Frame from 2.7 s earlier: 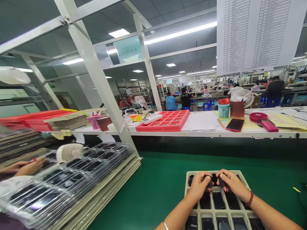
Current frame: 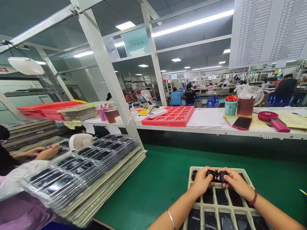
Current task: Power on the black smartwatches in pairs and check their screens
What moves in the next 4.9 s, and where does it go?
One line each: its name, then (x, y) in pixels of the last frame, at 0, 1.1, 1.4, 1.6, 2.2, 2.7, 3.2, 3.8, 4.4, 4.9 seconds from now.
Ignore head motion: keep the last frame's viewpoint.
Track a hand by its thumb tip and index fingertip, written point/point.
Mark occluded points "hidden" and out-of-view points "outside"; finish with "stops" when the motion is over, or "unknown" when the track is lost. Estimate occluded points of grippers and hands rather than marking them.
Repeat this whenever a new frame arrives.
left hand: (213, 176)/(215, 172) (214, 178)/(215, 170) (213, 178)/(215, 169) (213, 179)/(215, 169) (213, 179)/(214, 167) (214, 179)/(215, 167) (210, 181)/(214, 166) (215, 174)/(214, 164) (218, 178)/(215, 166) (218, 178)/(215, 168)
right hand: (222, 176)/(218, 174) (224, 179)/(218, 170) (224, 179)/(218, 171) (224, 180)/(217, 170) (224, 180)/(218, 170) (224, 181)/(217, 170) (227, 182)/(217, 168) (224, 174)/(219, 164) (222, 180)/(218, 171) (221, 181)/(218, 172)

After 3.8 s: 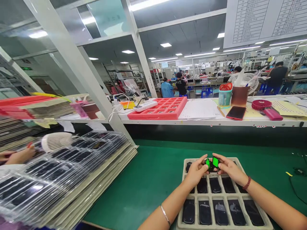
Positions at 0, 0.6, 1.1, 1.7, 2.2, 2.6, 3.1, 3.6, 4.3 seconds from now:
black smartwatch: (207, 164) (209, 166) (209, 165) (205, 164) (191, 181) hidden hidden hidden hidden
black smartwatch: (215, 162) (215, 166) (214, 166) (217, 165) (233, 163) stops
black smartwatch: (202, 185) (202, 185) (202, 185) (202, 185) (202, 185) (202, 184) (202, 165) (205, 168) (202, 164)
black smartwatch: (215, 185) (215, 185) (215, 185) (215, 185) (215, 185) (215, 185) (214, 164) (213, 167) (216, 163)
left hand: (209, 166)/(208, 155) (211, 169)/(209, 158) (211, 169)/(209, 159) (209, 169)/(209, 160) (197, 173)/(198, 174) (202, 190)/(203, 181) (204, 164)/(205, 158) (205, 166)/(205, 158) (205, 171)/(205, 159)
right hand: (218, 164)/(213, 156) (216, 170)/(212, 162) (215, 171)/(212, 163) (217, 169)/(212, 161) (232, 160)/(231, 160) (219, 187)/(215, 182) (214, 162)/(211, 157) (215, 169)/(210, 163) (215, 166)/(211, 159)

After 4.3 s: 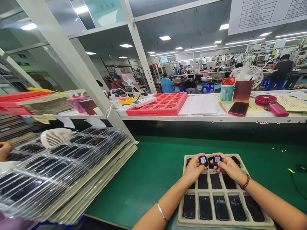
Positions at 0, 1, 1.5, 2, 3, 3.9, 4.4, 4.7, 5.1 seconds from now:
left hand: (205, 167)/(205, 155) (208, 164)/(209, 159) (207, 166)/(209, 160) (207, 164)/(209, 161) (205, 162)/(208, 159) (206, 168)/(208, 156) (206, 166)/(209, 159) stops

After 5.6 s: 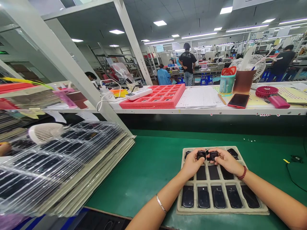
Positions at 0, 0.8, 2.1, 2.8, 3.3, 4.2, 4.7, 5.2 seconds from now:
black smartwatch: (201, 155) (201, 154) (205, 155) (206, 156) (206, 156) (201, 172) stops
black smartwatch: (213, 155) (213, 156) (211, 154) (211, 156) (211, 156) (213, 171) stops
black smartwatch: (226, 172) (226, 172) (226, 172) (226, 172) (226, 172) (227, 172) (227, 171) (202, 155)
black smartwatch: hidden hidden hidden hidden hidden hidden (239, 171) (214, 154)
left hand: (204, 159)/(206, 151) (203, 160)/(205, 149) (207, 158)/(206, 146) (209, 160)/(208, 150) (209, 160)/(208, 150) (204, 162)/(204, 164) (230, 176)/(228, 169) (205, 151)/(205, 149)
right hand: (214, 158)/(209, 152) (214, 162)/(208, 152) (213, 156)/(209, 149) (212, 162)/(208, 154) (212, 162)/(208, 153) (211, 167)/(209, 169) (244, 172)/(240, 170) (217, 153)/(213, 149)

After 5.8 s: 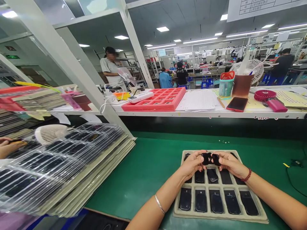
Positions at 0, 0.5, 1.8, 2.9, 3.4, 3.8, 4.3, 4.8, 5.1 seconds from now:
left hand: (205, 158)/(206, 152) (206, 163)/(208, 155) (207, 164)/(209, 159) (205, 162)/(208, 157) (207, 164)/(207, 154) (208, 164)/(207, 152) (205, 166)/(207, 153) (206, 162)/(209, 158) (206, 162)/(208, 158)
right hand: (218, 160)/(212, 155) (215, 162)/(210, 154) (215, 163)/(211, 160) (215, 164)/(210, 160) (215, 169)/(209, 159) (214, 165)/(209, 158) (215, 167)/(209, 157) (214, 162)/(210, 161) (214, 162)/(210, 161)

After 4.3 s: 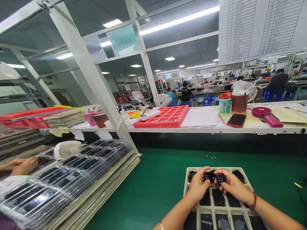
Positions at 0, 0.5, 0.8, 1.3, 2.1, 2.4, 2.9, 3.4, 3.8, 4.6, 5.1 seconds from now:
left hand: (210, 183)/(211, 169) (211, 180)/(213, 175) (210, 179)/(213, 175) (211, 179)/(213, 174) (210, 180)/(212, 172) stops

